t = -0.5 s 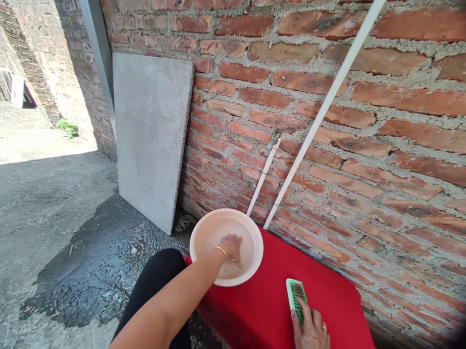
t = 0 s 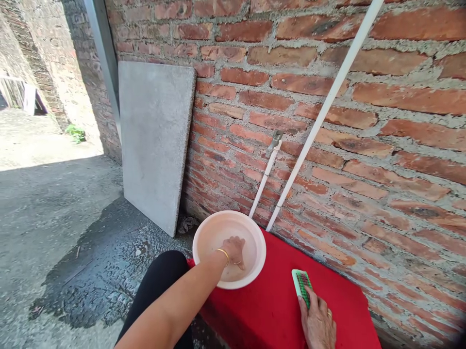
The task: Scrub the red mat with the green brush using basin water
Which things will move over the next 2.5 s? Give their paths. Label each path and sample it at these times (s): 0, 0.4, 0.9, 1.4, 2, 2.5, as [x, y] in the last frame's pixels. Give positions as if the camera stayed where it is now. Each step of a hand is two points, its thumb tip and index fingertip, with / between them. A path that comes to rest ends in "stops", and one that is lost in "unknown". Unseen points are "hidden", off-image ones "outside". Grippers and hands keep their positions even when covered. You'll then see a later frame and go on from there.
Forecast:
green scrub brush: [304, 290] [289, 290] [271, 290] [266, 280] [266, 282] [269, 289]

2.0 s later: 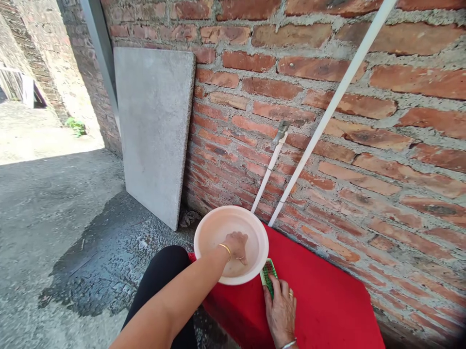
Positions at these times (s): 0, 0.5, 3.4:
green scrub brush: [269, 277] [271, 284] [275, 302]
right hand: [268, 285]/[268, 277] [269, 295]/[270, 284] [274, 313]/[275, 299]

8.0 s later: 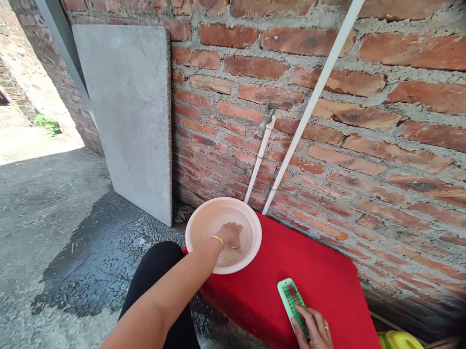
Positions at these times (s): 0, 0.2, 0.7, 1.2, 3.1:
green scrub brush: hidden [280, 288] [302, 287] [312, 298] [296, 295]

